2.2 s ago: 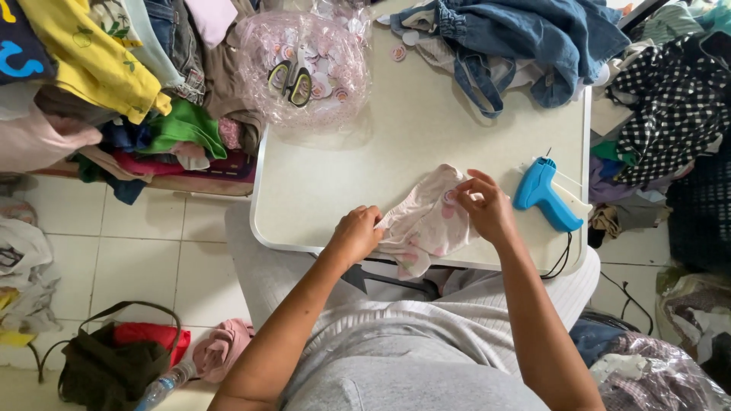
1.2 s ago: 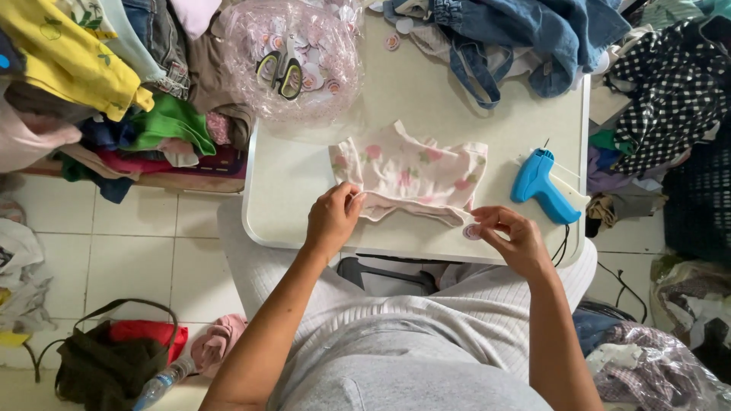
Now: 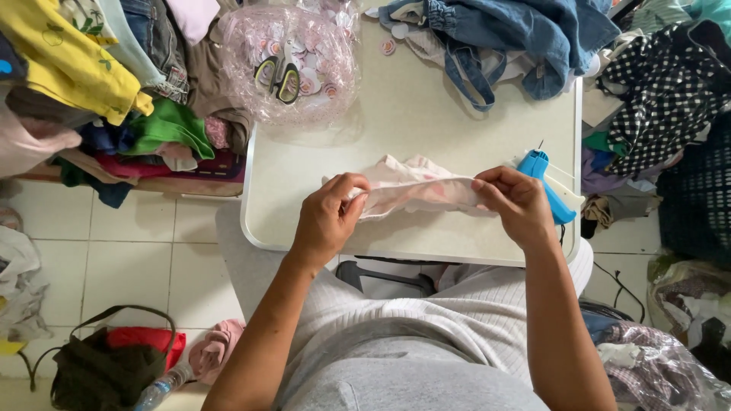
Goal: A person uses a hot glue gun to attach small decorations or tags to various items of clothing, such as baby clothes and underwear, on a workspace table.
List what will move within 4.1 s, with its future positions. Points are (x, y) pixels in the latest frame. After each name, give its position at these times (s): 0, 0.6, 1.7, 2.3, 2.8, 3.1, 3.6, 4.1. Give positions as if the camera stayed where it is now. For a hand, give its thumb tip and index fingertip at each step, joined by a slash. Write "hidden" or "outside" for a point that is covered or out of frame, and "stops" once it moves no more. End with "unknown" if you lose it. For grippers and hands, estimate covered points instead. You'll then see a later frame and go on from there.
left hand: (361, 197)/(366, 191) (354, 212)/(371, 177) (364, 241)/(374, 240) (364, 250)/(363, 227) (342, 194)/(326, 180) (351, 184)/(347, 177) (365, 235)/(357, 217) (320, 168)/(321, 151)
right hand: (476, 182)/(472, 181) (478, 196)/(452, 193) (481, 238)/(468, 231) (448, 245)/(447, 237) (456, 252)/(455, 241) (454, 252)/(454, 241) (452, 252)/(454, 240) (527, 176)/(527, 169)

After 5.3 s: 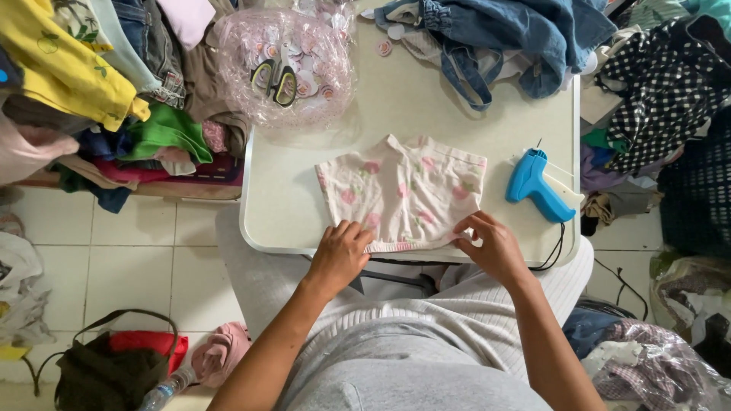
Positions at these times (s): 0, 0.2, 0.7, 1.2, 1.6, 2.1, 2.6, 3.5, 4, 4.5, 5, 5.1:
pale pink floral baby shorts: (405, 194) (405, 209) (406, 205) stops
small round paper tag: (475, 239) (488, 243) (487, 207) (463, 225) (460, 226) (434, 228) (441, 224) (415, 249) (416, 243) stops
left hand: (367, 255)/(366, 242) (370, 255)/(363, 258) (385, 234)/(385, 219) (400, 239)/(398, 237) (400, 241)/(403, 237) (433, 237)/(434, 234) (416, 231)/(412, 223) (401, 241)/(407, 236) stops
right hand: (457, 243)/(456, 232) (466, 249)/(462, 244) (478, 212)/(470, 197) (458, 229)/(461, 208) (460, 226)/(459, 198) (436, 229)/(438, 195) (445, 220)/(439, 222) (419, 249)/(424, 245) (420, 241)/(424, 238) stops

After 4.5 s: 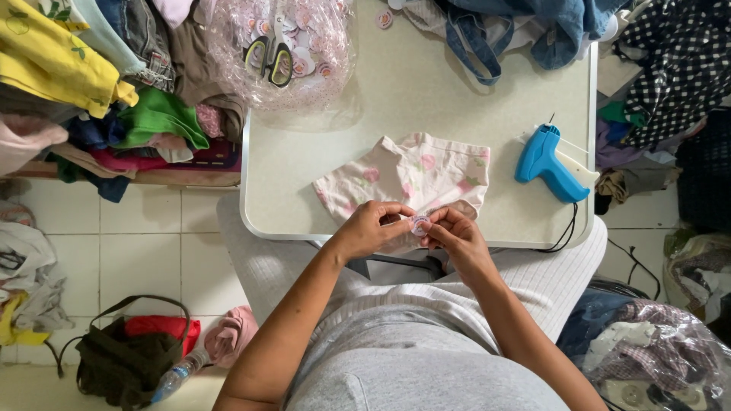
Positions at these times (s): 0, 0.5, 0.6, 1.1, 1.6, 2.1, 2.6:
pale pink floral baby shorts: (407, 185) (407, 185) (408, 185) (406, 184) (403, 205) stops
small round paper tag: (420, 225) (419, 224) (419, 225) (418, 225) (428, 238) stops
left hand: (411, 227)/(419, 223) (410, 226)/(415, 220) (409, 227)/(414, 222) (415, 223)/(417, 225) (424, 240)/(426, 237) (425, 244)/(429, 236) (419, 246)/(423, 240)
right hand: (424, 224)/(427, 221) (421, 223)/(426, 219) (421, 224)/(425, 218) (421, 226)/(423, 222) (431, 239)/(427, 242) stops

